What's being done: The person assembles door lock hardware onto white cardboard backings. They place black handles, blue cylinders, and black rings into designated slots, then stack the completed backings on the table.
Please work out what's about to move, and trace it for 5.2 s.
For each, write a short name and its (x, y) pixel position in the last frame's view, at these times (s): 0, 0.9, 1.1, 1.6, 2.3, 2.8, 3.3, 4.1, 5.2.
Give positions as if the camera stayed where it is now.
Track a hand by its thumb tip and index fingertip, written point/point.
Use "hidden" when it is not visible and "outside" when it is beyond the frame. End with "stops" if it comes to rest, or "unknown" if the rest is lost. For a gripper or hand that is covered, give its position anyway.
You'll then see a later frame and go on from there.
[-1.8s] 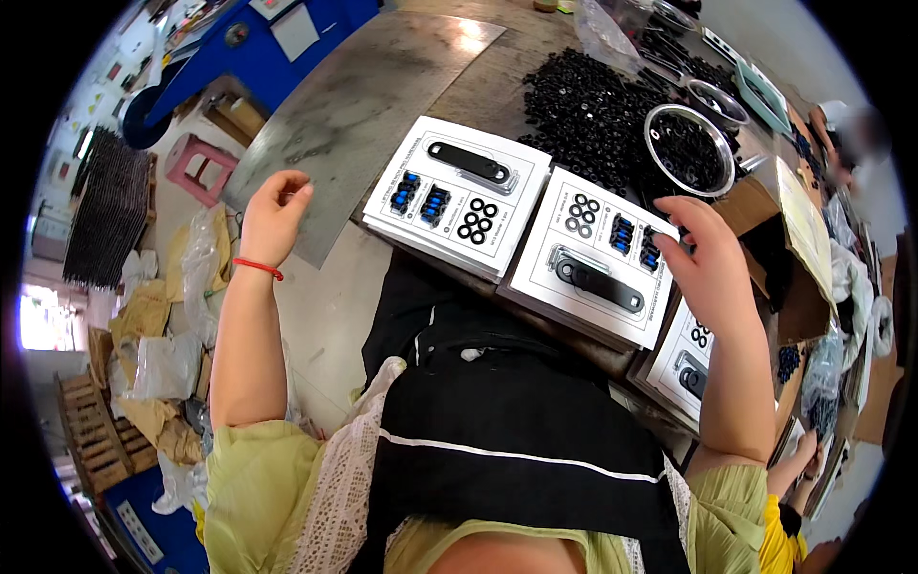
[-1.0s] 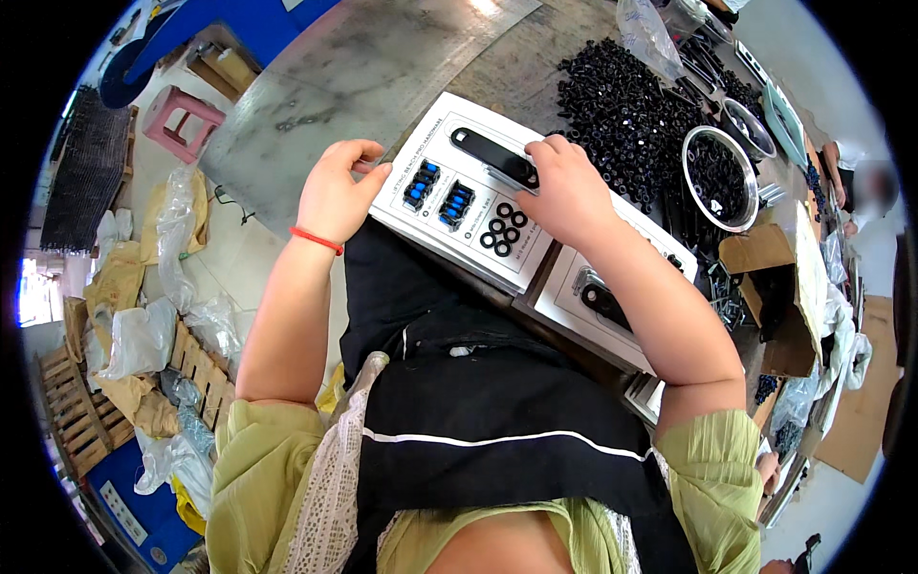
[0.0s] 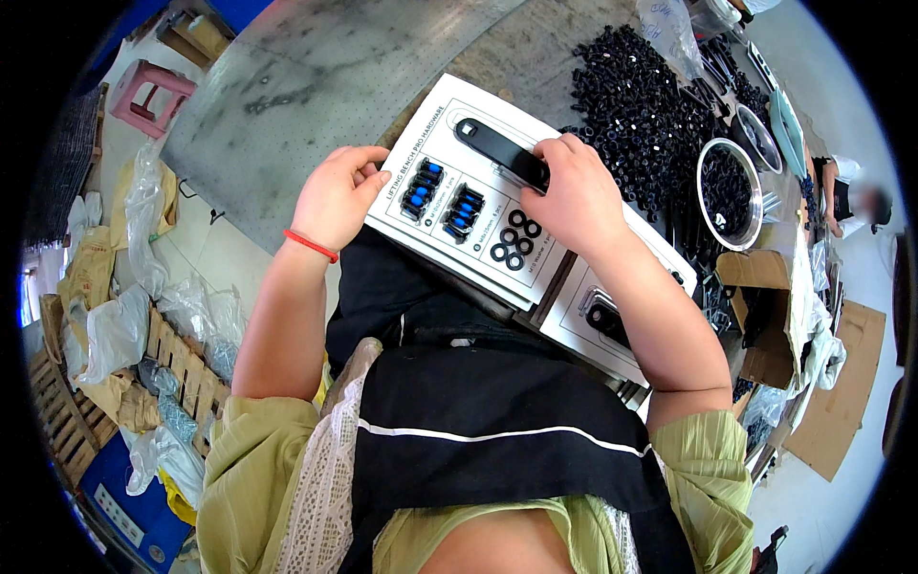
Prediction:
white hardware backing card: (473, 191) (481, 191) (484, 191) (488, 191) (400, 135) (329, 112) (329, 92) (337, 41) (337, 41)
white hardware backing card: hidden hidden hidden hidden (513, 214) (513, 214) (513, 214) (513, 214) (489, 202)
flat black handle: (502, 154) (508, 153) (508, 153) (509, 154) (414, 89) (319, 80) (314, 67) (316, 25) (316, 25)
flat black handle: hidden hidden hidden hidden (499, 239) (499, 239) (499, 239) (499, 239) (475, 230)
left hand: (384, 177)/(383, 160) (382, 178)/(381, 163) (383, 176)/(374, 176) (384, 173)/(375, 177) (283, 153)/(285, 160) (253, 167)/(253, 178) (281, 155)/(286, 164) (285, 117)/(320, 114) (393, 184)/(389, 179)
right hand: (536, 189)/(542, 158) (596, 172)/(603, 150) (590, 169)/(597, 158) (591, 169)/(594, 160) (511, 76)/(515, 67) (380, 38)/(383, 30) (365, 18)/(358, 1) (572, 94)/(558, 70) (574, 234)/(584, 204)

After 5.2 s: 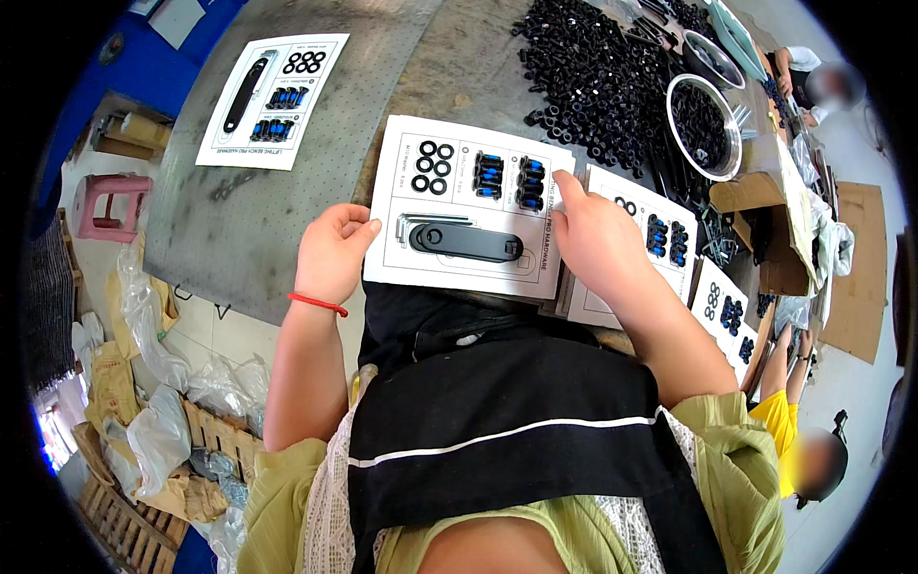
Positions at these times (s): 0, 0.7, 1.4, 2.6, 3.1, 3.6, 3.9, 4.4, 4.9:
white hardware backing card: (470, 205) (468, 197) (401, 93) (399, 117) (389, 112) (364, 113) (368, 115) (355, 111) (355, 111)
flat black handle: (466, 241) (467, 233) (431, 100) (438, 109) (429, 102) (397, 105) stops
left hand: (373, 223)/(367, 218) (370, 226)/(371, 217) (362, 164)/(356, 168) (386, 190)/(402, 192) (374, 184)/(392, 187) (347, 183)/(365, 180) (332, 192)/(360, 177) (264, 181)/(235, 168) (302, 163)/(238, 149)
right hand: (563, 217)/(564, 184) (567, 189)/(584, 153) (456, 24)/(439, 2) (429, 41)/(408, 27) (423, 38)/(401, 24) (398, 42)/(380, 32) (410, 45)/(385, 36) (424, 86)/(391, 78) (431, 81)/(400, 68)

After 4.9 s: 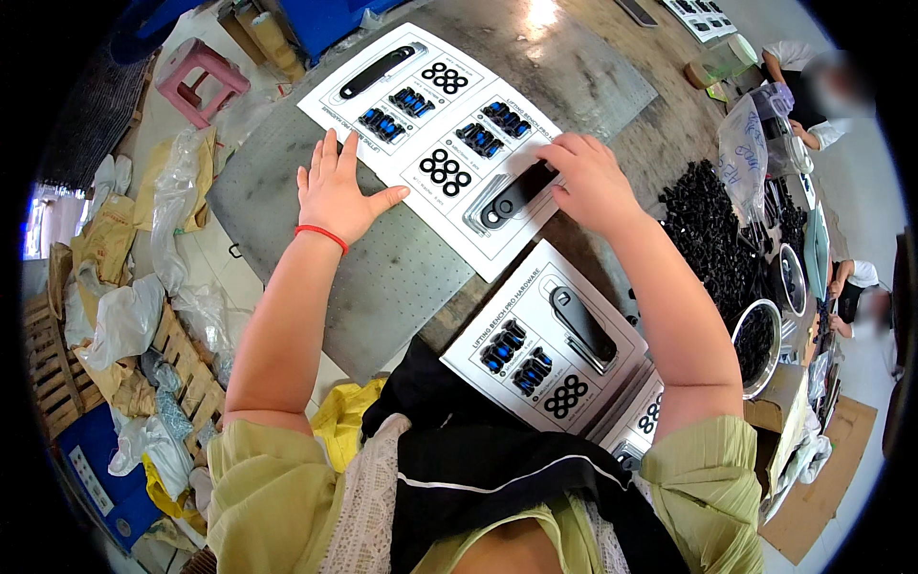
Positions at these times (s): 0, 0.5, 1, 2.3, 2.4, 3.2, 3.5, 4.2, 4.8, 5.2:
white hardware backing card: (399, 96) (389, 96) (390, 91) outside outside (698, 174) (743, 267) stops
white hardware backing card: (479, 172) (487, 172) (491, 167) (576, 84) (577, 84) (566, 96) stops
flat black handle: (377, 70) (377, 70) (377, 70) (487, 1) (487, 1) outside outside hidden hidden hidden
flat black handle: (519, 192) (520, 190) (522, 189) (599, 99) (600, 100) (689, 160) (712, 180) stops
flat black handle: (582, 324) (582, 324) (582, 324) (582, 324) (582, 324) (582, 324) (582, 324) (582, 324) (576, 307) (571, 306)
left hand: (402, 191)/(347, 135) (388, 181)/(350, 138) (389, 179)/(352, 138) (503, 74)/(470, 43) (504, 74)/(470, 44) unknown
right hand: (561, 185)/(542, 156) (563, 228)/(589, 176) (554, 223)/(582, 175) (620, 120)/(635, 103) (619, 121)/(636, 103) unknown

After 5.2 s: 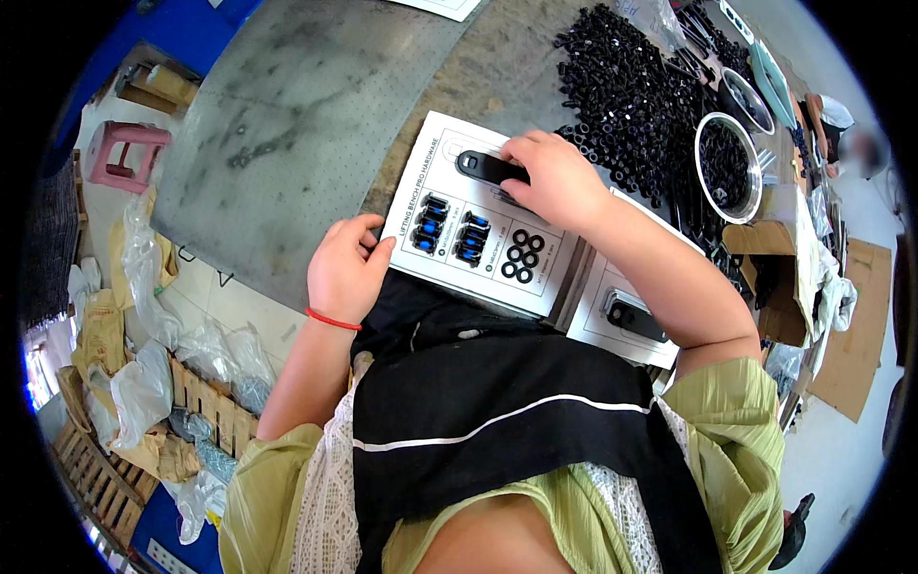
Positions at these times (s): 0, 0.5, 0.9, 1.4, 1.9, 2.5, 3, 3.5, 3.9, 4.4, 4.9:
white hardware backing card: (485, 217) (486, 215) (487, 214) (487, 216) (464, 195) (426, 198) stops
white hardware backing card: hidden hidden hidden hidden (597, 253) (597, 253) (597, 253) (597, 253) (599, 250) (590, 258) (571, 268)
flat black handle: (498, 169) (507, 178) (508, 179) (506, 178) (470, 147) (401, 165) (376, 173) stops
left hand: (386, 244)/(376, 225) (385, 245)/(377, 231) (383, 242)/(375, 229) (379, 238)/(374, 230) (365, 268)/(359, 258) (405, 308)/(379, 299) (438, 329)/(415, 309) (561, 309)/(551, 270) (547, 298)/(532, 262) (537, 312)/(525, 294) (531, 348)/(518, 333)
right hand: (512, 182)/(509, 160) (580, 184)/(584, 171) (576, 180)/(585, 175) (571, 175)/(580, 171) (525, 115)/(529, 107) (423, 87)/(405, 79) (498, 95)/(478, 73) (663, 244)/(663, 232) (671, 231)/(666, 220) (661, 233)/(655, 222) (646, 250)/(643, 211)

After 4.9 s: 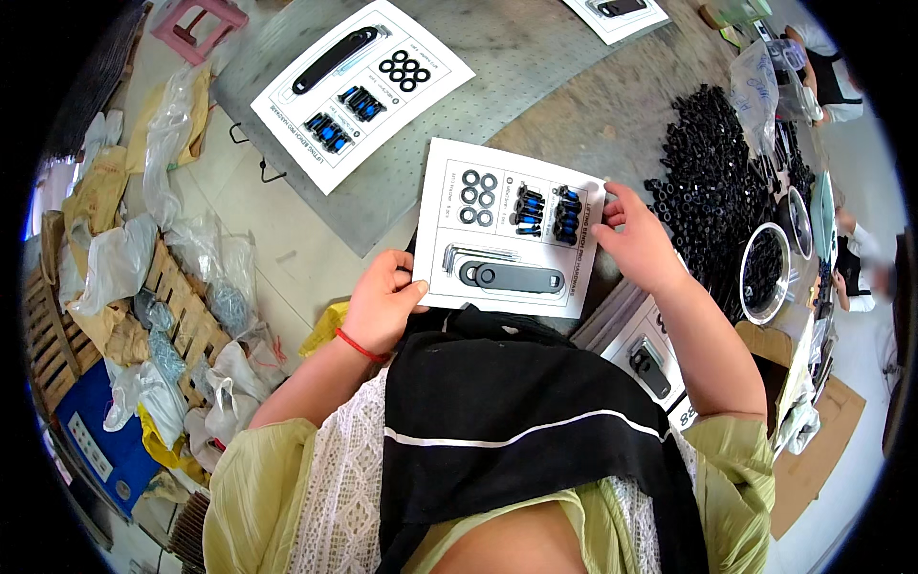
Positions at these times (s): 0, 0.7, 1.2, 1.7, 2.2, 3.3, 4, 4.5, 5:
white hardware backing card: (360, 89) (360, 89) (360, 89) (360, 89) (360, 89) (357, 85) (341, 92) stops
white hardware backing card: (509, 230) (446, 198) (445, 195) (447, 191) (447, 191) (446, 190) (444, 199) stops
flat black handle: (334, 59) (334, 59) (334, 59) (334, 59) (334, 59) (335, 56) (319, 62) (321, 66) (318, 70)
left hand: (424, 284)/(419, 266) (423, 296)/(420, 264) (404, 289)/(397, 288) (328, 204)/(307, 153) (329, 206)/(307, 157) (305, 165)/(273, 110) (312, 151)/(275, 99) (318, 142)/(282, 89) (315, 137)/(279, 85)
right hand: (596, 227)/(607, 190) (511, 147)/(510, 97) (532, 173)/(537, 112) (554, 226)/(571, 173) (553, 221)/(566, 175) (497, 314)/(520, 238) (480, 263)/(532, 219) (478, 250)/(532, 216) (468, 252)/(526, 215)

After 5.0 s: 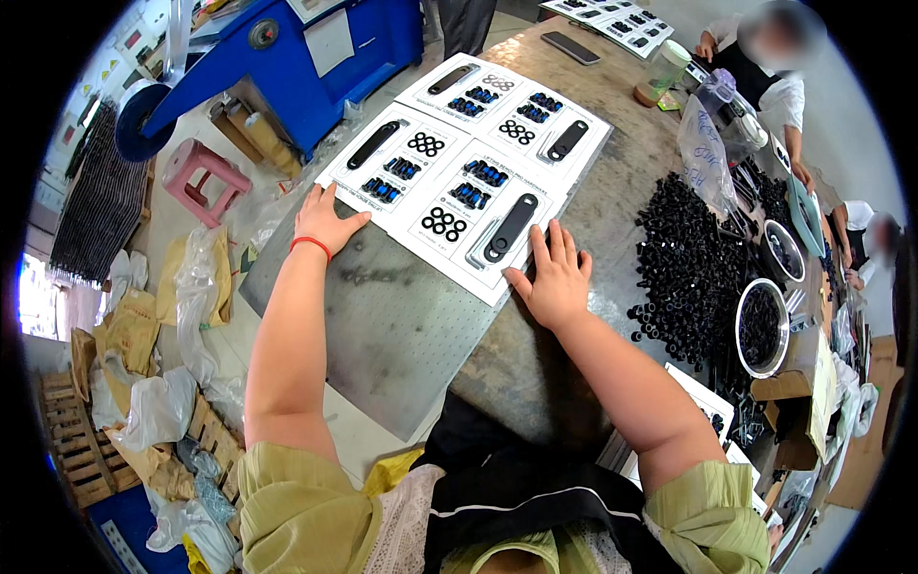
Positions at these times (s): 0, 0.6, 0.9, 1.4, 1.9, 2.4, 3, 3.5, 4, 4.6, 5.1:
white hardware backing card: (393, 158) (401, 158) (533, 237) stops
white hardware backing card: (479, 214) (484, 213) (641, 318) stops
white hardware backing card: (686, 416) (686, 416) (686, 416) (686, 416) (677, 443) (679, 445) (687, 474) (462, 391) (407, 353) (423, 342) (423, 342)
flat black handle: (373, 143) (382, 144) (508, 212) stops
right hand: (509, 271)/(540, 228) (510, 268)/(542, 228) (509, 268)/(540, 229) (691, 306)/(690, 285) (707, 453)/(716, 439) (705, 451)/(716, 433) (715, 383)/(716, 354) (518, 298)/(505, 269) (472, 297)/(465, 269) (487, 357)/(485, 309) (484, 342)/(503, 284)

